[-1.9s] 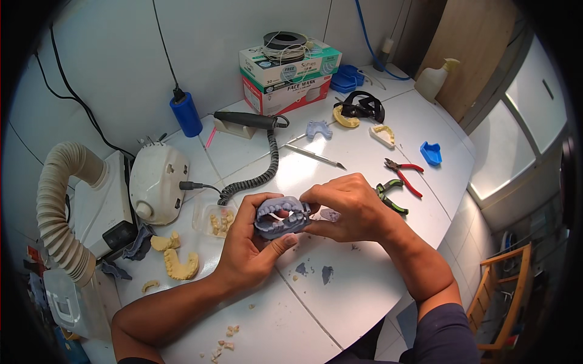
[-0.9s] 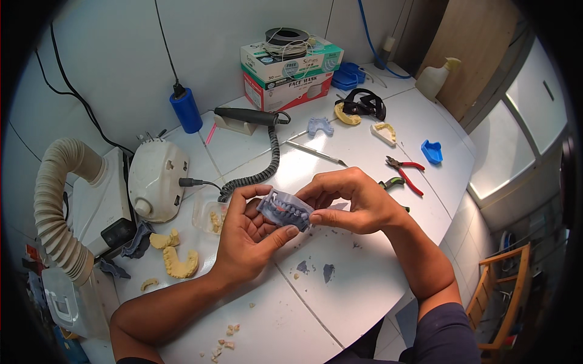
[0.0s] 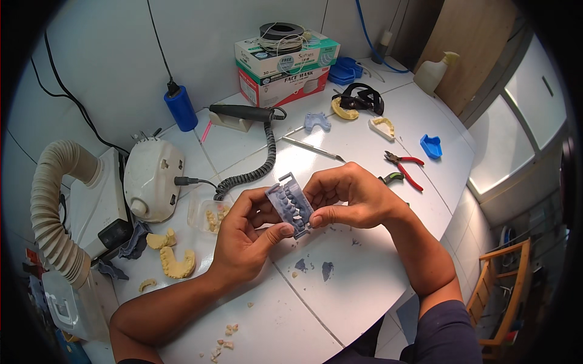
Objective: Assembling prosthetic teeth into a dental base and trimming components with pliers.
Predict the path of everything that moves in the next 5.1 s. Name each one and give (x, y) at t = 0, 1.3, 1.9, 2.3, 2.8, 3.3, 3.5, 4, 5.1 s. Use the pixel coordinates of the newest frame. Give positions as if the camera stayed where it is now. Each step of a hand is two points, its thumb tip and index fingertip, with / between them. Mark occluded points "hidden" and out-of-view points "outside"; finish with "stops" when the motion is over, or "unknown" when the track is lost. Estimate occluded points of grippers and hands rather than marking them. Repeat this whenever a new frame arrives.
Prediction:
left hand: (291, 228)/(281, 194) (292, 230)/(276, 194) (292, 231)/(275, 184) (292, 231)/(274, 186) (291, 230)/(275, 188) (288, 226)/(275, 187) (284, 223)/(274, 189) (286, 222)/(276, 190) (278, 216)/(268, 174)
right hand: (309, 223)/(304, 206) (311, 224)/(299, 199) (311, 229)/(290, 177) (311, 227)/(286, 177) (311, 229)/(283, 178) (309, 231)/(285, 177) (309, 222)/(285, 176) (306, 223)/(284, 178) (310, 214)/(288, 175)

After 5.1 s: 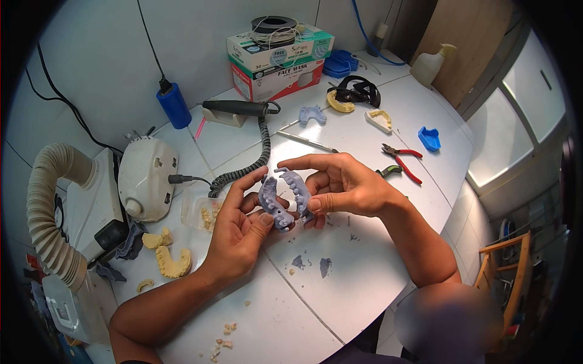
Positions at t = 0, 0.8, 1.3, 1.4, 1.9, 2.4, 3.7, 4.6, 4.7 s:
gray-purple printed dental arch model: (272, 206) (282, 220) (284, 223) (286, 223) (279, 217) (286, 227) (274, 223) stops
gray-purple printed dental arch model: (300, 192) (311, 179) (310, 180) (308, 180) (297, 184) (311, 231) (316, 254) (319, 269) (318, 269)
red-handled cutting pliers: (400, 158) (400, 158) (400, 158) (400, 158) (400, 158) (400, 158) (440, 180) (357, 257) (355, 257)
left hand: (273, 212)/(263, 169) (286, 231)/(279, 204) (287, 235)/(281, 215) (287, 233)/(281, 213) (284, 223)/(273, 201) (298, 235)/(299, 220) (327, 269)/(327, 228) (320, 282)/(329, 246) (320, 283)/(329, 248)
right hand: (306, 209)/(284, 169) (324, 196)/(286, 143) (323, 198)/(286, 149) (320, 195)/(287, 154) (312, 190)/(281, 151) (315, 239)/(270, 192) (449, 184)/(426, 174) (354, 262)/(357, 239) (353, 262)/(357, 239)

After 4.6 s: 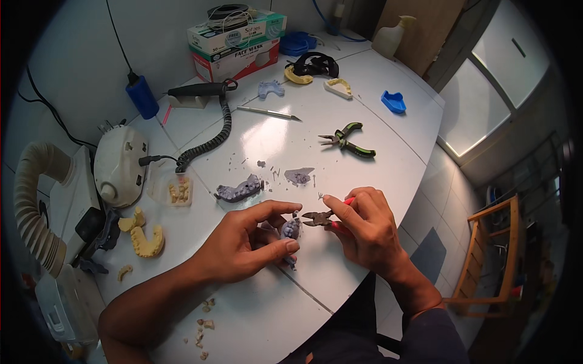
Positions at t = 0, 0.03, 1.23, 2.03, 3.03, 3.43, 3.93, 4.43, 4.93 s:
red-handled cutting pliers: (330, 219) (328, 219) (325, 226) (321, 227) (318, 228) (319, 227) stops
left hand: (293, 246)/(299, 210) (293, 247)/(298, 212) (291, 255)/(298, 217) (289, 255)/(295, 222) stops
right hand: (328, 226)/(326, 199) (328, 226)/(326, 199) (329, 230)/(324, 203) (314, 240)/(328, 219) (316, 237)/(326, 219) (317, 238)/(324, 219) (317, 239)/(324, 219) (316, 238)/(325, 219) (318, 236)/(325, 214)

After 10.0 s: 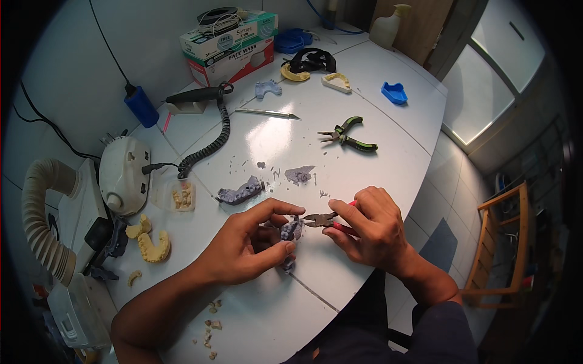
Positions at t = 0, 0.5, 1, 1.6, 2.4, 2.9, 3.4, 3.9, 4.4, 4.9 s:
gray-purple printed dental arch model: (240, 193) (240, 193) (240, 193) (240, 193) (240, 193) (240, 193) (235, 136) (297, 92) (246, 161) (247, 159)
gray-purple printed dental arch model: (291, 237) (293, 234) (294, 235) (295, 234) (293, 232) (306, 245) (273, 211) (244, 183) stops
red-handled cutting pliers: (331, 220) (340, 201) (344, 192) (344, 193) (339, 204) (336, 185) (343, 198) stops
left hand: (291, 250)/(298, 214) (296, 257)/(301, 213) (300, 260)/(298, 213) (299, 260)/(302, 217) (296, 244)/(302, 215) (302, 262)/(316, 233) (272, 220)/(274, 182) (244, 192)/(231, 163) (248, 191)/(238, 168) (249, 189)/(237, 167)
right hand: (325, 232)/(335, 205) (339, 211)/(348, 188) (349, 204)/(352, 184) (351, 202)/(356, 179) (340, 214)/(345, 192) (343, 194)/(347, 169) (262, 142)/(256, 126) (299, 89)/(295, 66) (259, 175)/(248, 145) (259, 170)/(250, 147)

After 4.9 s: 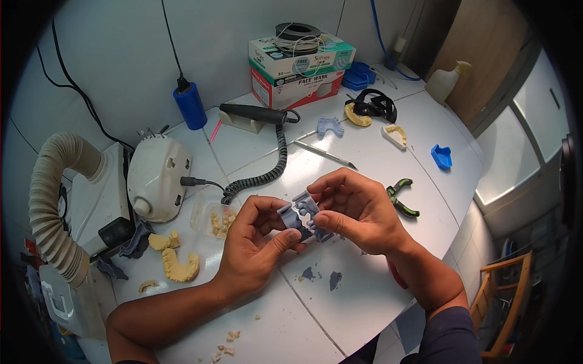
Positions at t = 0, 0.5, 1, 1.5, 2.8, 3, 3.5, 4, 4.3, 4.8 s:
gray-purple printed dental arch model: (312, 212) (310, 214) (310, 214) (311, 214) (303, 211) (302, 208) (314, 211) (313, 222) (309, 225) (303, 212)
gray-purple printed dental arch model: (294, 223) (294, 222) (293, 222) (294, 222) (290, 222) (293, 220) (312, 229) (312, 239) (309, 242) (301, 231)
right hand: (315, 221)/(308, 191) (315, 222)/(307, 193) (315, 223)/(308, 194) (314, 223)/(309, 195) (307, 227)/(313, 209) (306, 238)/(310, 205) (323, 236)/(314, 199) (328, 243)/(310, 211) (327, 247)/(306, 215) (323, 235)/(318, 191)

